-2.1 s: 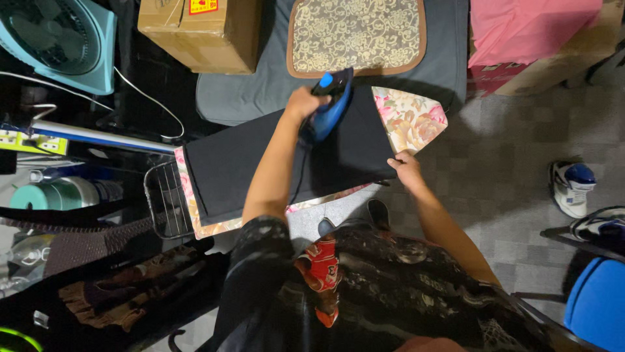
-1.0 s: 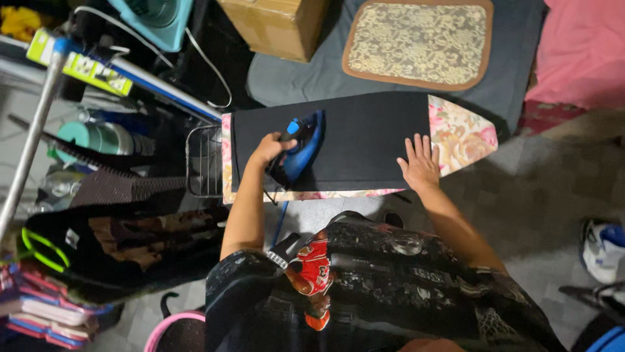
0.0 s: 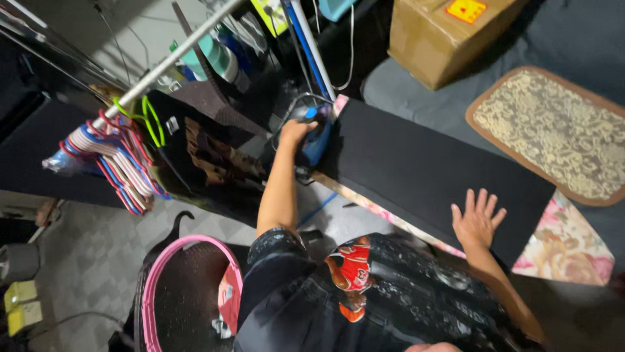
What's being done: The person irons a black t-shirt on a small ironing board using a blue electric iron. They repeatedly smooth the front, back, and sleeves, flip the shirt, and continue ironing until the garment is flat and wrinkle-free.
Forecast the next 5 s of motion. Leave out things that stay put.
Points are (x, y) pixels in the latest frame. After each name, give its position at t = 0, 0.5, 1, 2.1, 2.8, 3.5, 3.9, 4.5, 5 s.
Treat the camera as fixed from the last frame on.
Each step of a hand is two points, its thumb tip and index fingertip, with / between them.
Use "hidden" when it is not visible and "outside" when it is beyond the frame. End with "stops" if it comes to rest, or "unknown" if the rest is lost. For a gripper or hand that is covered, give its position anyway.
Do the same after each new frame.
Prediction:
blue electric iron: (312, 135) (308, 124) (307, 132) (289, 131) (289, 131) (289, 131) (289, 131) (301, 125) (303, 136)
black t-shirt: (430, 181) (430, 181) (429, 192) (404, 192) (419, 195) (419, 199) (422, 187) (420, 178) (426, 184)
left hand: (317, 124)/(305, 120) (306, 113)/(300, 116) (305, 115)/(299, 113) (285, 157)/(283, 159) (346, 130)/(335, 129) (359, 130)/(357, 120) (300, 129)/(293, 118) (304, 119)/(297, 122) (306, 137)/(306, 136)
right hand: (453, 206)/(472, 189) (459, 204)/(479, 185) (539, 228)/(566, 226) (572, 265)/(575, 248) (530, 203)/(535, 204) (505, 189)/(536, 179) (415, 201)/(428, 183) (323, 195)/(315, 191) (379, 183)/(388, 164)

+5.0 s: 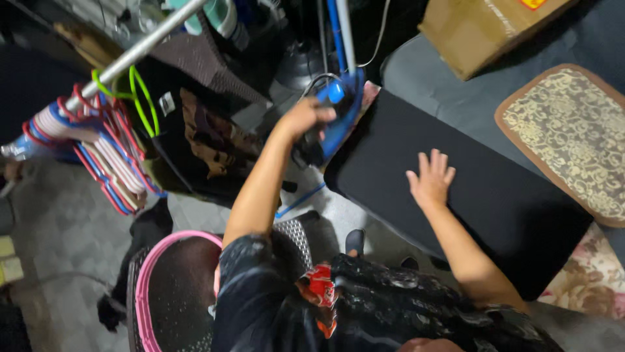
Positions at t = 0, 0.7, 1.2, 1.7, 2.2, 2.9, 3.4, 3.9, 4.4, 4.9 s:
blue electric iron: (332, 117) (408, 116) (367, 129) (381, 156) (425, 115) (468, 130) (493, 186) (494, 222) (508, 179) (483, 247)
left hand: (332, 116)/(330, 115) (411, 106)/(400, 110) (365, 125)/(354, 128) (381, 150)/(373, 148) (429, 99)/(420, 103) (477, 116)/(462, 122) (503, 181)/(486, 172) (492, 223)/(486, 210) (522, 174)/(504, 168) (481, 254)/(479, 239)
right hand: (406, 175)/(418, 154) (428, 173)/(445, 156) (423, 173)/(441, 155) (439, 171)/(458, 154) (497, 197)/(522, 185) (497, 196)/(522, 183) (511, 223)/(545, 219) (553, 259)/(553, 247) (551, 257)/(555, 245) (575, 260)/(570, 245)

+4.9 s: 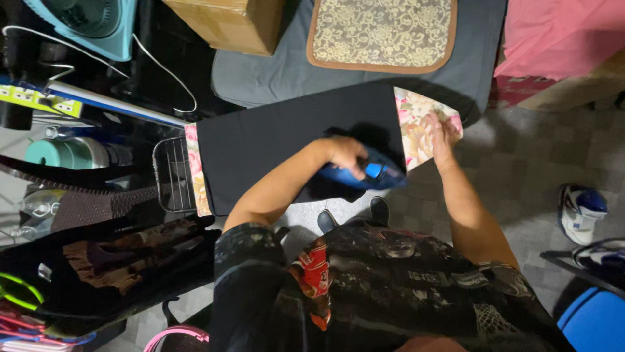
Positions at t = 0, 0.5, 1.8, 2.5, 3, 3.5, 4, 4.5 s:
blue electric iron: (363, 169) (333, 107) (202, 183) (119, 193) (133, 190) (133, 196) stops
black t-shirt: (298, 145) (298, 145) (298, 145) (298, 145) (298, 145) (306, 156) (290, 153) (296, 161)
left hand: (361, 178)/(359, 165) (337, 98)/(331, 98) (233, 174)/(227, 176) (160, 161)/(163, 166) (166, 160)/(164, 164) (230, 164)/(217, 167) (174, 137)/(176, 134) (222, 211)/(212, 211)
right hand: (436, 119)/(428, 110) (406, 144)/(416, 120) (304, 156)/(305, 132) (309, 159)/(310, 135) (313, 157)/(312, 133) (399, 111)/(422, 93) (390, 69)/(400, 69) (399, 169)/(410, 172)

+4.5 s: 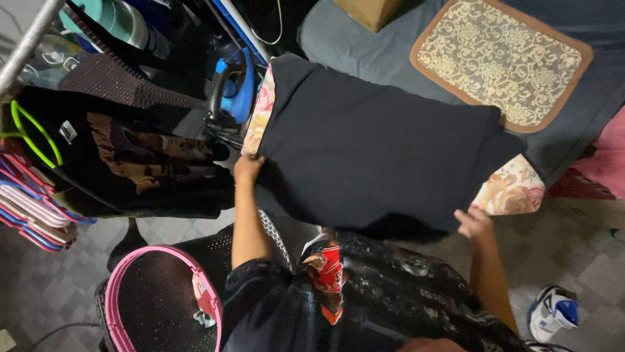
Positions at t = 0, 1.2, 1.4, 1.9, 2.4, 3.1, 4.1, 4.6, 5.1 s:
blue electric iron: (231, 93) (231, 93) (231, 93) (242, 101) (280, 147) (289, 159) (340, 147) (355, 169) (384, 107)
black t-shirt: (376, 152) (391, 151) (396, 156) (393, 151) stops
left hand: (264, 157)/(253, 151) (286, 151)/(279, 144) (269, 151)/(265, 141) (248, 95)/(242, 93) (286, 148)/(277, 139) (293, 148)/(282, 146) (336, 139)/(326, 135) (349, 160)/(339, 144) (378, 95)/(367, 95)
right hand: (456, 208)/(464, 215) (399, 167)/(411, 145) (349, 175)/(353, 153) (350, 175)/(353, 152) (358, 180)/(359, 159) (366, 166)/(377, 144) (364, 167)/(374, 144) (387, 155)/(396, 133) (405, 156)/(418, 135)

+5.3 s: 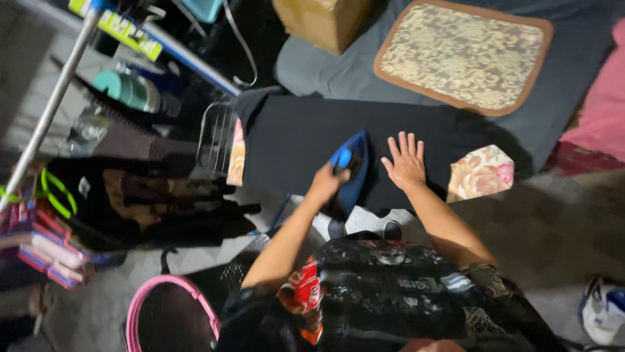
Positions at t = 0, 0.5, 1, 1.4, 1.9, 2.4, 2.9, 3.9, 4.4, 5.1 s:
blue electric iron: (348, 174) (385, 141) (408, 146) (433, 144) (411, 189) (427, 195) (441, 212) (374, 178) (252, 185) (185, 177)
black t-shirt: (352, 150) (361, 144) (357, 148) (369, 166) (370, 172) (363, 180) (359, 174) (348, 177) stops
left hand: (348, 174)/(340, 160) (379, 145)/(370, 141) (396, 150)/(387, 138) (422, 138)/(411, 131) (393, 178)/(389, 170) (416, 179)/(416, 168) (427, 199)/(427, 187) (380, 159)/(373, 150) (265, 167)/(257, 166) (216, 152)/(213, 154)
right hand: (384, 158)/(391, 136) (450, 96)/(460, 100) (441, 103)/(446, 96) (478, 113)/(485, 112) (450, 204)/(463, 205) (451, 220)/(466, 216) (456, 231)/(461, 226) (419, 176)/(432, 163) (353, 177)/(359, 155) (338, 199)/(338, 176)

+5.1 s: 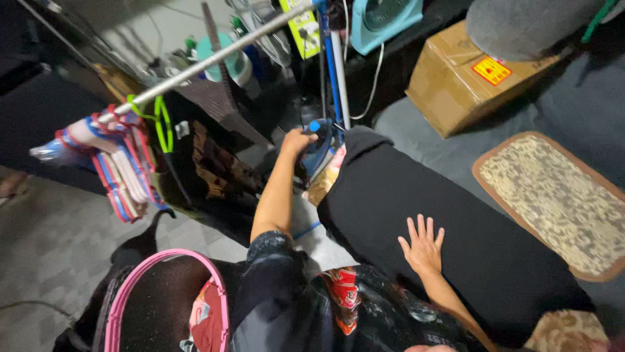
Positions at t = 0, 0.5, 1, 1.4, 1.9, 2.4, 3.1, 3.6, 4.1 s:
blue electric iron: (314, 147) (324, 139) (326, 129) stops
black t-shirt: (444, 225) (444, 225) (432, 218) (428, 223) (427, 232) (422, 244) (419, 247) (414, 230) (439, 232)
left hand: (315, 137)/(308, 137) (315, 131)/(306, 126) (351, 161)/(342, 156) (314, 189)/(310, 184) (320, 189)/(301, 184) (322, 162)/(321, 158) (316, 192)/(313, 182) (325, 136)/(320, 133) (398, 217)/(401, 196)
right hand: (401, 238)/(411, 217) (478, 275)/(502, 273) (524, 247)/(528, 252) (523, 295)/(532, 291) (530, 303)/(566, 302) (498, 253)/(514, 253) (508, 275)/(517, 271) (563, 290)/(575, 292) (426, 239)/(439, 221)

